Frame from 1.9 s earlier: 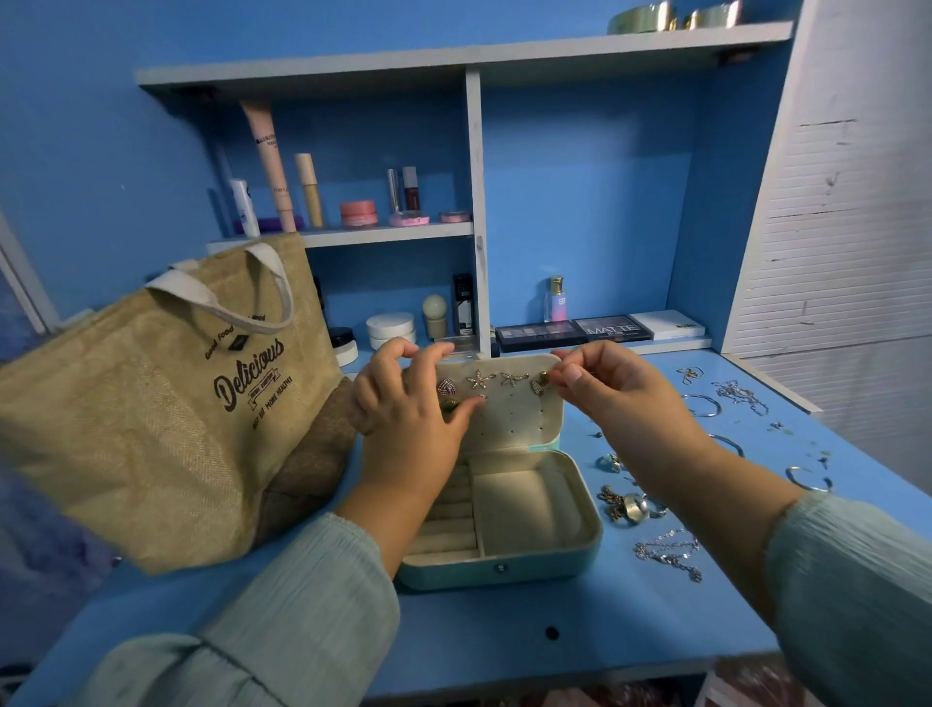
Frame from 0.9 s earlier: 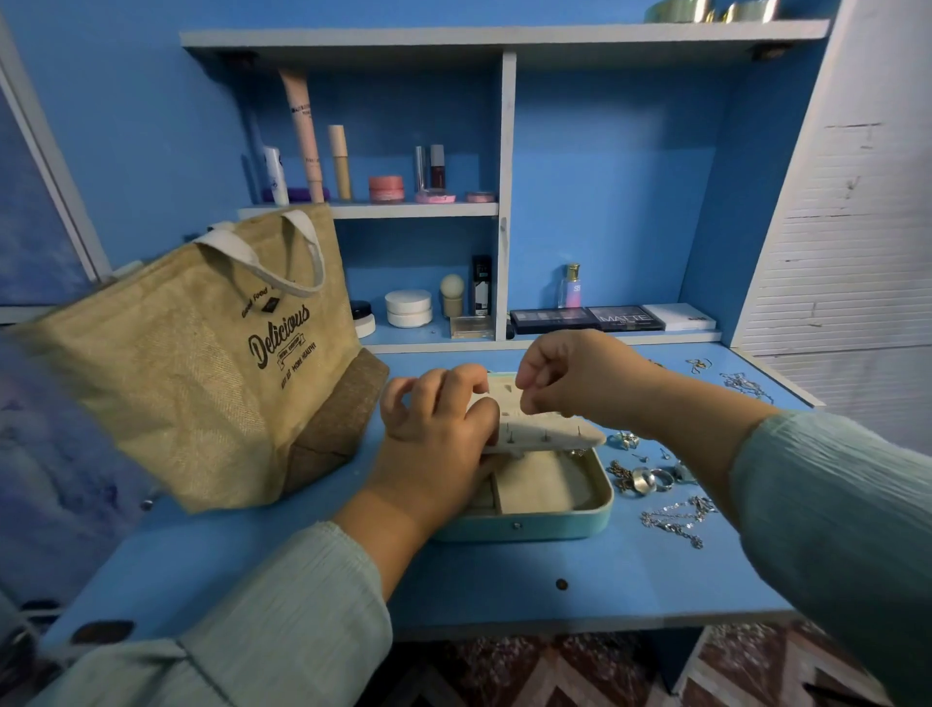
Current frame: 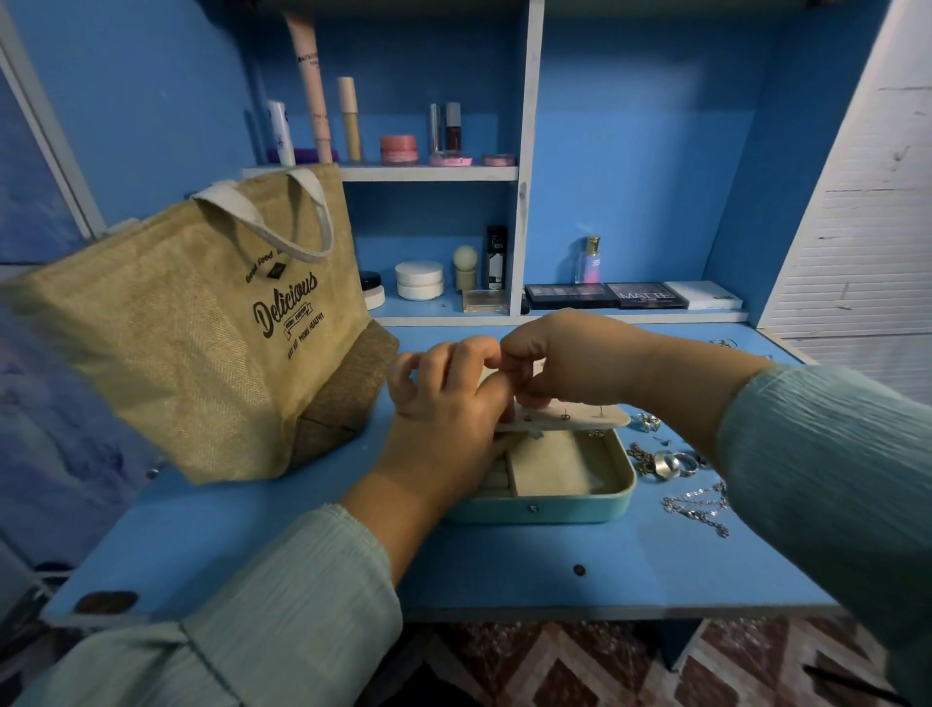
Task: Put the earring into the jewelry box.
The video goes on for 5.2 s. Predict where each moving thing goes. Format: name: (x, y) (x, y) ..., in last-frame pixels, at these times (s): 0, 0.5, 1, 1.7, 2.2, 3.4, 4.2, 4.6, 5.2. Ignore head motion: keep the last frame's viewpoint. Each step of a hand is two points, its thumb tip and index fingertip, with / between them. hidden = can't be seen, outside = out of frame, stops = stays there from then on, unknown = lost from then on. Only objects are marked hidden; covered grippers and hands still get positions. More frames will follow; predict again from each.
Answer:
jewelry box's hinged earring panel: (533, 417) (534, 418) (533, 421) (533, 423) (533, 419) (575, 415) (496, 421) stops
left hand: (496, 418)/(496, 400) (495, 421)/(490, 406) (491, 423)/(488, 408) (493, 422)/(488, 409) (495, 421)/(487, 407) (597, 458)/(577, 450) (804, 456)/(794, 440) (799, 474)/(803, 460) (789, 460)/(783, 456)
right hand: (525, 391)/(518, 389) (526, 389)/(511, 392) (520, 399)/(516, 403) (517, 403)/(518, 406) (515, 401)/(511, 408) (711, 445)/(705, 453) (881, 486)/(861, 482) (871, 478)/(837, 455) (916, 473)/(863, 456)

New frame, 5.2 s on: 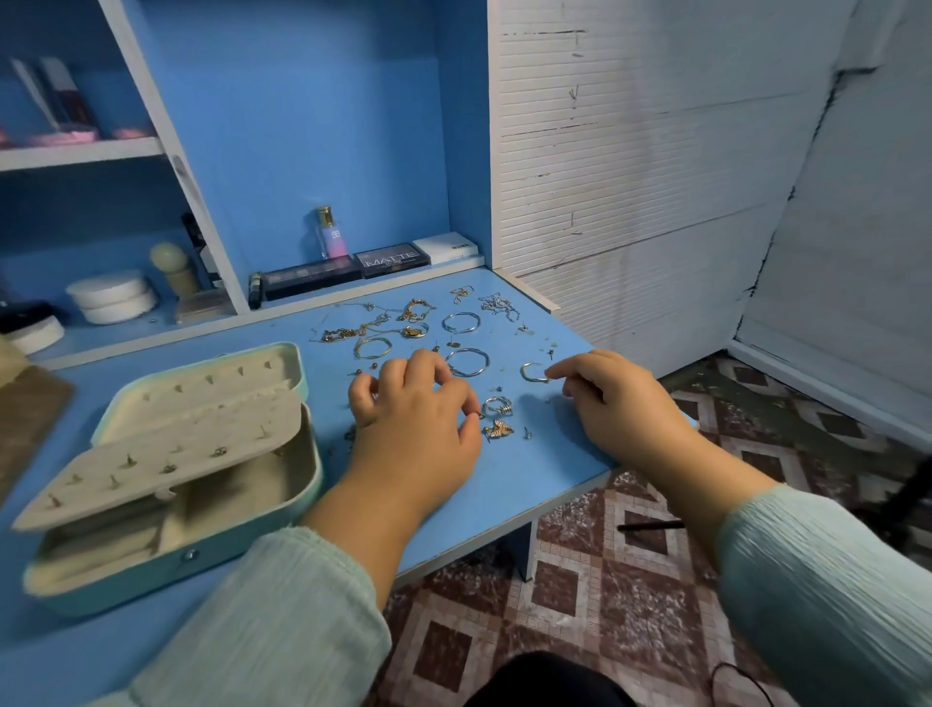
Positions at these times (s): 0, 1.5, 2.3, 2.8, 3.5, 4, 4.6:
jewelry box's hinged earring panel: (167, 458) (167, 458) (167, 458) (167, 458) (187, 375) (191, 359) (223, 352)
small stud earring: hidden hidden hidden hidden (178, 431) (188, 391) (213, 363)
left hand: (474, 397)/(478, 392) (456, 415)/(457, 413) (461, 376)/(459, 378) (319, 423)/(321, 425) (184, 469)/(153, 467) (168, 382)/(168, 380) (211, 387)/(195, 378)
right hand: (576, 373)/(544, 370) (484, 377)/(478, 375) (467, 324)/(460, 335) (339, 354)/(333, 371) (233, 332)/(227, 352) (230, 335)/(215, 349) (235, 333)/(221, 346)

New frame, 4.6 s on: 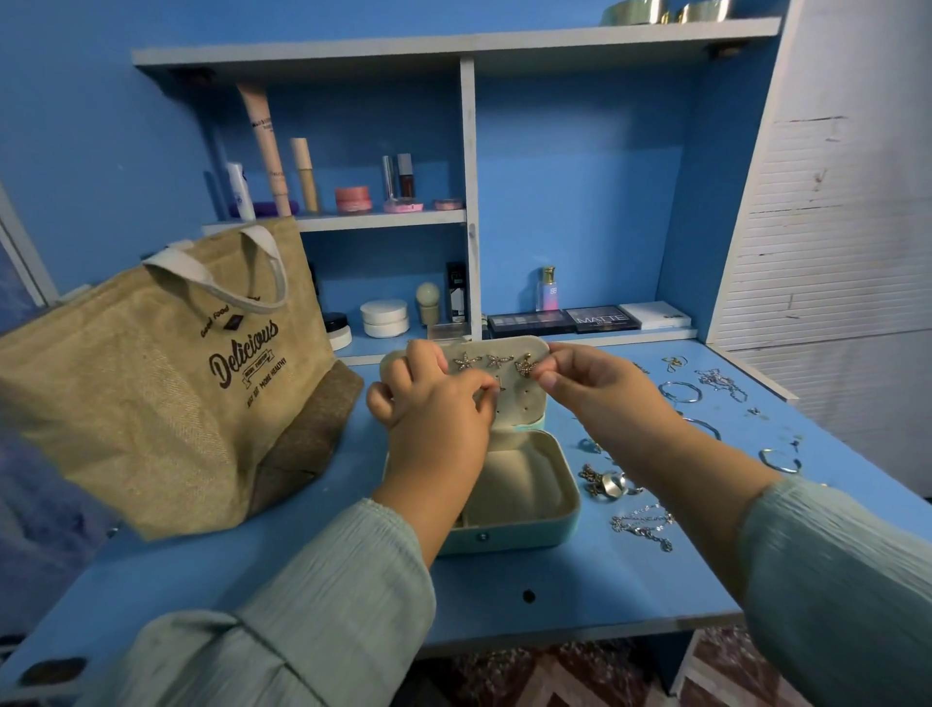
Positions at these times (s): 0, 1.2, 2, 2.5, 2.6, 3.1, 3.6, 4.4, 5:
jewelry box's hinged earring panel: (498, 380) (504, 387) (501, 436) (503, 444) (504, 444) (506, 446) (505, 447) (513, 446) (527, 449)
left hand: (491, 407)/(487, 397) (490, 397)/(456, 337) (459, 446)/(470, 440) (451, 440)/(470, 439) (450, 439)/(470, 438) (475, 455)/(471, 445) (480, 453)/(472, 443) (464, 472)/(479, 451) (502, 457)/(517, 421)
right hand: (539, 370)/(533, 379) (554, 368)/(549, 379) (518, 417)/(505, 423) (506, 423)/(497, 428) (508, 424)/(498, 430) (506, 415)/(501, 429) (511, 416)/(502, 430) (544, 406)/(529, 412) (647, 428)/(639, 431)

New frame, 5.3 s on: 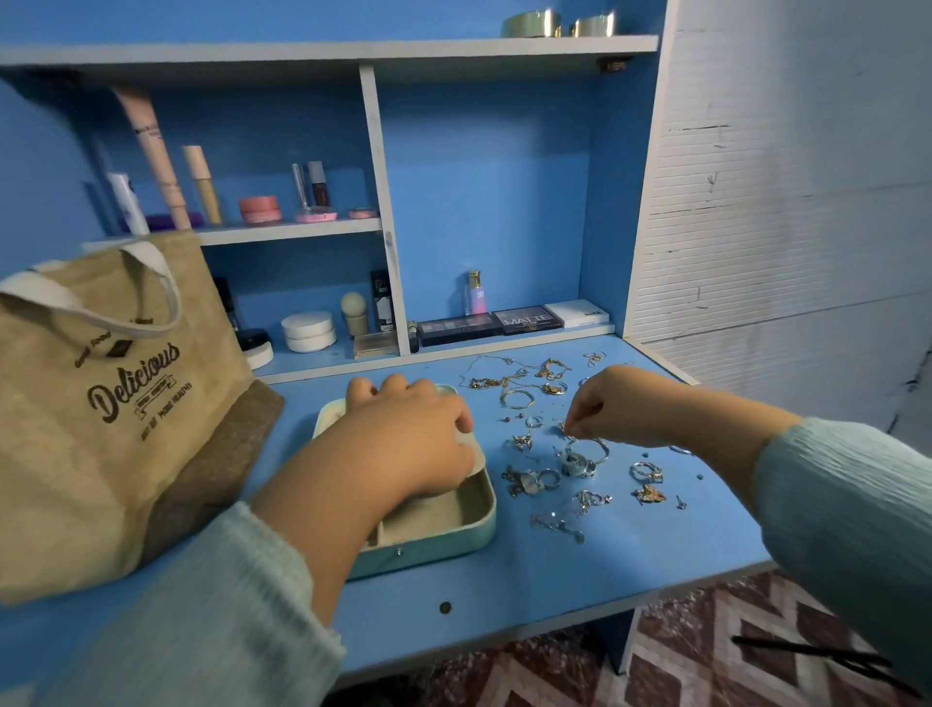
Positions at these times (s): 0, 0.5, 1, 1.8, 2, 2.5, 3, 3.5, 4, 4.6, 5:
jewelry box's hinged earring panel: (475, 455) (475, 455) (475, 455) (475, 455) (475, 455) (475, 455) (475, 455) (400, 459) (409, 404) (394, 392) (394, 395)
left hand: (469, 424)/(478, 408) (508, 403)/(507, 409) (543, 389)/(546, 388) (548, 394)/(547, 403) (535, 389)/(531, 401) (527, 382)/(529, 391) (483, 385)/(492, 392) (391, 418)/(397, 423) (394, 368)/(403, 371) (388, 349)/(394, 351) (390, 355)/(394, 356)
right hand: (566, 430)/(562, 432) (547, 441)/(559, 447) (557, 438)/(569, 432) (556, 441)/(570, 430) (555, 441)/(567, 430) (542, 441)/(564, 431) (514, 428)/(523, 433) (484, 467)/(485, 476) (452, 415)/(454, 417) (439, 388)/(441, 392) (436, 382)/(436, 387)

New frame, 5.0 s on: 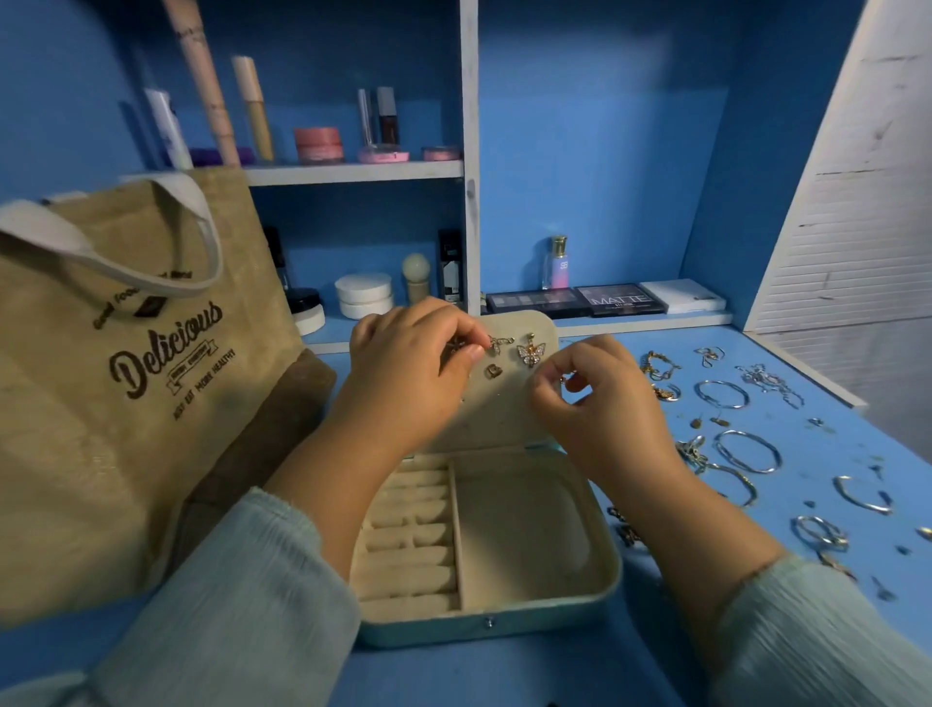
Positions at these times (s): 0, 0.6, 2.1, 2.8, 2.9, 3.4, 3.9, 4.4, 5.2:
jewelry box's hinged earring panel: (481, 394) (484, 396) (488, 398) (485, 397) (483, 396) (461, 397) (465, 427) stops
left hand: (477, 340)/(484, 342) (480, 348)/(482, 351) (486, 351)/(486, 353) (486, 349)/(489, 350) (487, 348)/(489, 349) (508, 318)/(516, 327) (538, 401)/(551, 408) (548, 411)/(561, 419) (546, 411)/(559, 420)
right hand: (531, 379)/(535, 388) (547, 376)/(549, 385) (538, 375)/(532, 360) (535, 361)/(564, 326) (535, 363)/(543, 340) (539, 375)/(559, 382) (548, 427)/(560, 416) (555, 439)/(559, 427) (559, 439)/(559, 426)

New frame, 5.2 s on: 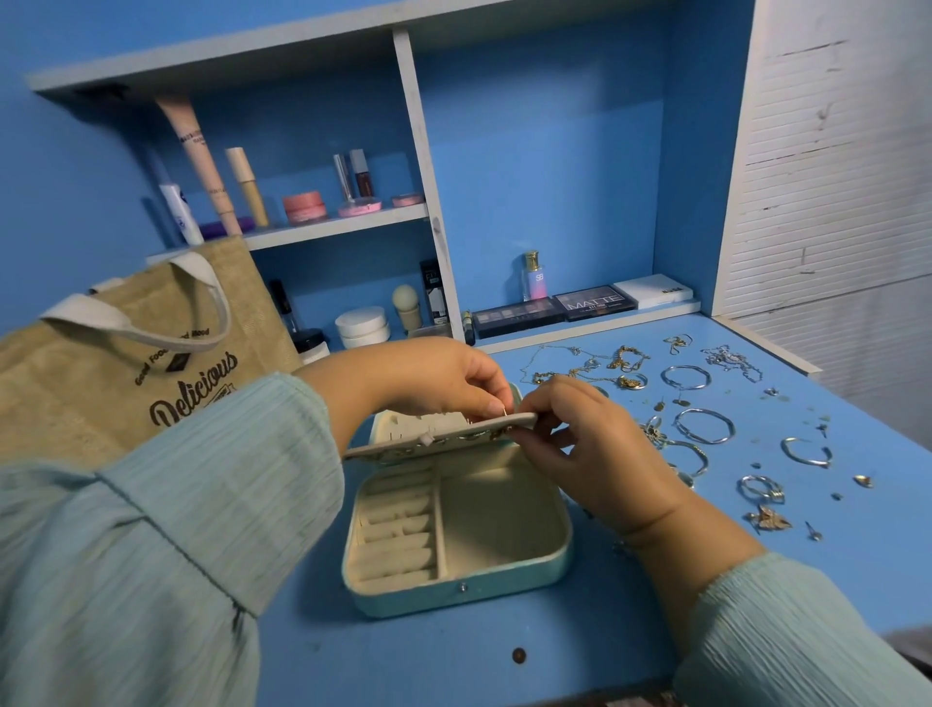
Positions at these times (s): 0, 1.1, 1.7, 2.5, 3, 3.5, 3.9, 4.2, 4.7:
jewelry box's hinged earring panel: (440, 436) (440, 434) (444, 435) (444, 431) (443, 431) (474, 428) (496, 438) (505, 466) (523, 474)
left hand: (505, 409)/(512, 414) (508, 416)/(512, 417) (509, 418)/(508, 418) (506, 417)/(503, 424) (511, 421)/(515, 426) (504, 396)/(503, 392) (507, 442)/(513, 435) (513, 467)/(519, 448) (556, 470)/(548, 456)
right hand: (514, 431)/(515, 420) (512, 425)/(515, 416) (512, 424)/(513, 414) (510, 424)/(512, 414) (512, 424)/(511, 413) (526, 405)/(513, 402) (540, 420)/(525, 419) (557, 441)/(546, 438) (705, 441)/(696, 447)

